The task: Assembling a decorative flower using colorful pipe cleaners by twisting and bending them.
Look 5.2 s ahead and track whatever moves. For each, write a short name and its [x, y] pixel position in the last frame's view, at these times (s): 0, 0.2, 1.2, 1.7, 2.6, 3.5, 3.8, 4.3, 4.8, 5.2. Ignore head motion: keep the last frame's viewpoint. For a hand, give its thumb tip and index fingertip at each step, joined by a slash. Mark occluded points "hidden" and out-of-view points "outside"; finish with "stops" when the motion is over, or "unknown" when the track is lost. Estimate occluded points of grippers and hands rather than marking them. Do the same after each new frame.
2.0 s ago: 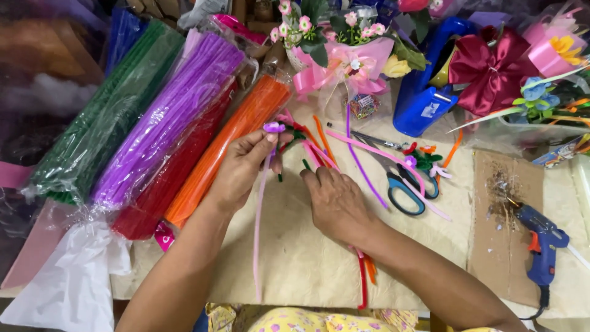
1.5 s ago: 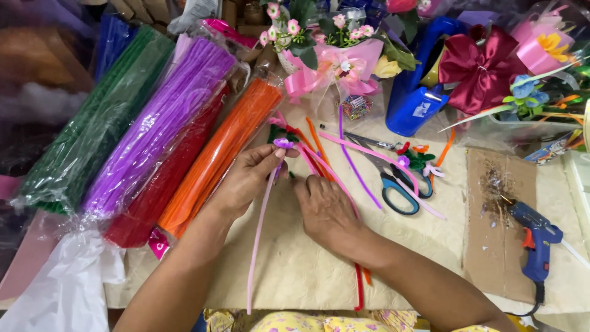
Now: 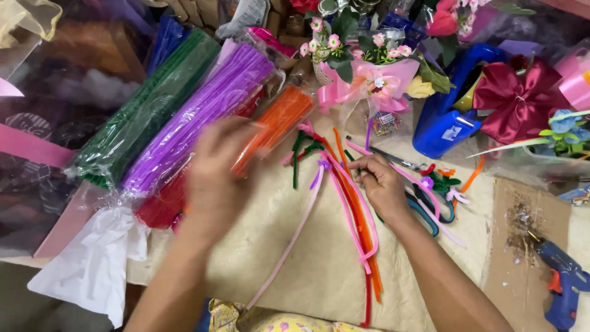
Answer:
short green pipe cleaner: [364, 187] [363, 183] [363, 187] [367, 186] hidden hidden [101, 122] [276, 148] [478, 179] [383, 182]
long green pipe cleaner: hidden hidden hidden hidden hidden [88, 173] [52, 201] [97, 173] [439, 208] [364, 153]
left hand: [258, 147]/[258, 130] [68, 169]/[62, 158] [100, 171]/[97, 168] [98, 167]/[91, 166] [97, 166]/[94, 168] [50, 190]/[56, 196] outside/[29, 235] [67, 223]/[53, 207] [321, 262]/[328, 240] [359, 181]/[368, 185]
right hand: [364, 173]/[348, 166] [363, 175]/[345, 167] [363, 174]/[347, 166] [365, 171]/[353, 159] [167, 145]/[131, 126] [153, 165]/[120, 134] [135, 169]/[105, 131] [94, 221]/[71, 217] [394, 109]/[402, 135] [401, 140]/[386, 141]

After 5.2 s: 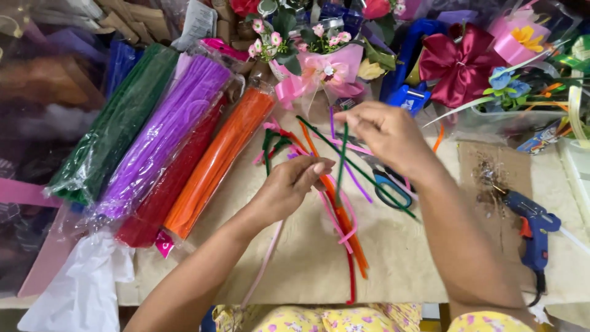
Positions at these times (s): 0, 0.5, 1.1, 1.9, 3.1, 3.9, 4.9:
short green pipe cleaner: [342, 161] [322, 154] [317, 146] [311, 145] [320, 157] [327, 155] [321, 148]
left hand: [319, 164]/[331, 167] [316, 167]/[325, 173] [312, 167]/[316, 159] [314, 167]/[315, 156] [312, 175]/[314, 165] [320, 175]/[324, 167] [320, 171]/[322, 164]
right hand: [349, 119]/[337, 123] [342, 146]/[336, 139] [324, 158]/[320, 158] [314, 159]/[313, 161] [329, 148]/[325, 147] [336, 144]/[330, 146] [326, 149]/[317, 149]

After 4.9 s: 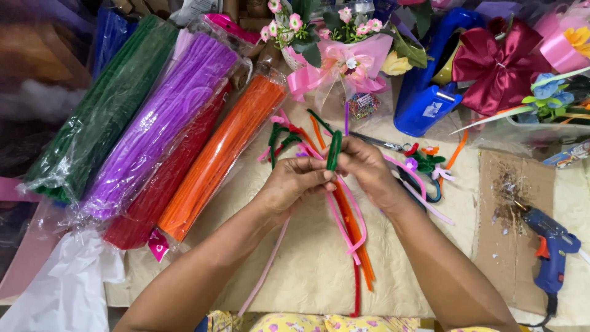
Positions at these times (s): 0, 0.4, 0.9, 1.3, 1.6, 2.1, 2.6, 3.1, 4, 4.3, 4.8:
short green pipe cleaner: [334, 151] [325, 160] [321, 166] [319, 164] [318, 163] [318, 160] [322, 163] [317, 161] [320, 170] [317, 163] [324, 175]
left hand: [331, 176]/[333, 167] [314, 156]/[321, 137] [315, 159]/[320, 155] [310, 154]/[311, 157] [313, 156]/[313, 159] [312, 150]/[317, 151] [317, 160]/[319, 154] [318, 162]/[318, 163] [320, 170]/[319, 168] [321, 163]/[319, 160] [324, 178]/[323, 178]
right hand: [340, 154]/[330, 151] [322, 166]/[320, 175] [323, 170]/[321, 171] [333, 167]/[322, 161] [323, 171]/[319, 159] [328, 165]/[324, 159] [330, 166]/[329, 163] [324, 168]/[326, 166] [326, 174]/[323, 172] [323, 169]/[324, 171] [327, 165]/[327, 161]

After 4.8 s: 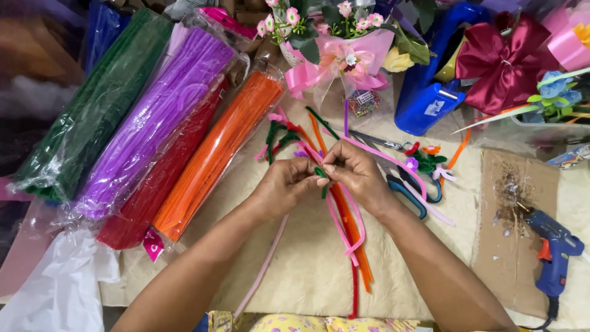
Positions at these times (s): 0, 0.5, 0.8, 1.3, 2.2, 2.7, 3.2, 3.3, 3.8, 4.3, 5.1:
short green pipe cleaner: [322, 174] [315, 162] [320, 166] [318, 161] [320, 161] [316, 162] [320, 162] [319, 164] [324, 165] [329, 166] [325, 171]
left hand: [322, 178]/[321, 178] [319, 167]/[317, 162] [322, 172]/[323, 168] [324, 166]/[328, 156] [320, 168]/[321, 154] [315, 162]/[317, 149] [319, 167]/[323, 154] [314, 167]/[319, 155] [314, 169]/[311, 156] [319, 171]/[319, 162] [324, 178]/[325, 170]
right hand: [325, 164]/[325, 160] [330, 154]/[322, 154] [326, 157]/[322, 154] [328, 158]/[322, 151] [324, 164]/[328, 154] [325, 168]/[324, 160] [324, 164]/[328, 152] [327, 162]/[328, 151] [323, 165]/[319, 164] [339, 151]/[336, 156] [332, 160]/[331, 168]

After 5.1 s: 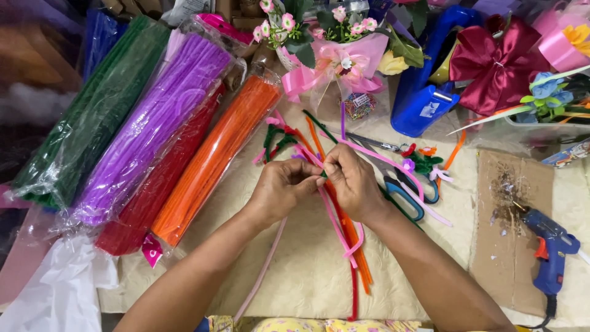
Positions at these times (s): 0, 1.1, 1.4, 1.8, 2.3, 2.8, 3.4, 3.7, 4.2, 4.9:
short green pipe cleaner: [324, 173] [311, 165] [313, 166] [314, 170] [313, 162] [313, 163] [313, 165] stops
left hand: [322, 180]/[323, 172] [307, 158]/[301, 158] [312, 164]/[306, 163] [311, 172]/[308, 169] [311, 167]/[311, 160] [310, 164]/[313, 161] [311, 168]/[317, 158] [311, 168]/[317, 159] [310, 168]/[315, 157] [321, 169]/[323, 158]
right hand: [330, 162]/[329, 170] [315, 180]/[310, 175] [319, 183]/[314, 181] [319, 176]/[321, 173] [319, 172]/[321, 172] [318, 171]/[322, 176] [319, 171]/[324, 175] [319, 177]/[325, 181] [321, 173]/[324, 174] [324, 166]/[327, 169]

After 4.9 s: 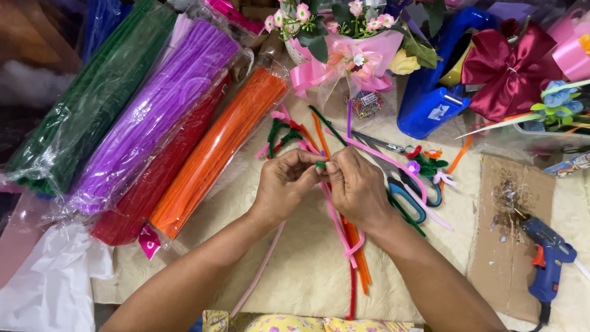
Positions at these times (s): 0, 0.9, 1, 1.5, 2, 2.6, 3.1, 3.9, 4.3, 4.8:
short green pipe cleaner: [321, 165] [325, 164] [327, 164] [323, 159] [317, 161] [318, 164] [325, 162] [328, 169] [327, 181] [333, 184]
left hand: [326, 167]/[329, 156] [323, 161]/[324, 155] [325, 163]/[324, 157] [328, 163]/[328, 152] [313, 156]/[314, 152] [318, 167]/[322, 155] [314, 161]/[314, 160] [318, 163]/[317, 174] [322, 189]/[325, 188] [326, 189]/[326, 195]
right hand: [330, 164]/[332, 167] [332, 165]/[333, 168] [332, 166]/[334, 168] [330, 164]/[326, 167] [328, 164]/[326, 167] [331, 166]/[333, 164] [332, 170]/[331, 164] [337, 167]/[336, 171] [337, 175]/[339, 180] [344, 176]/[340, 188]

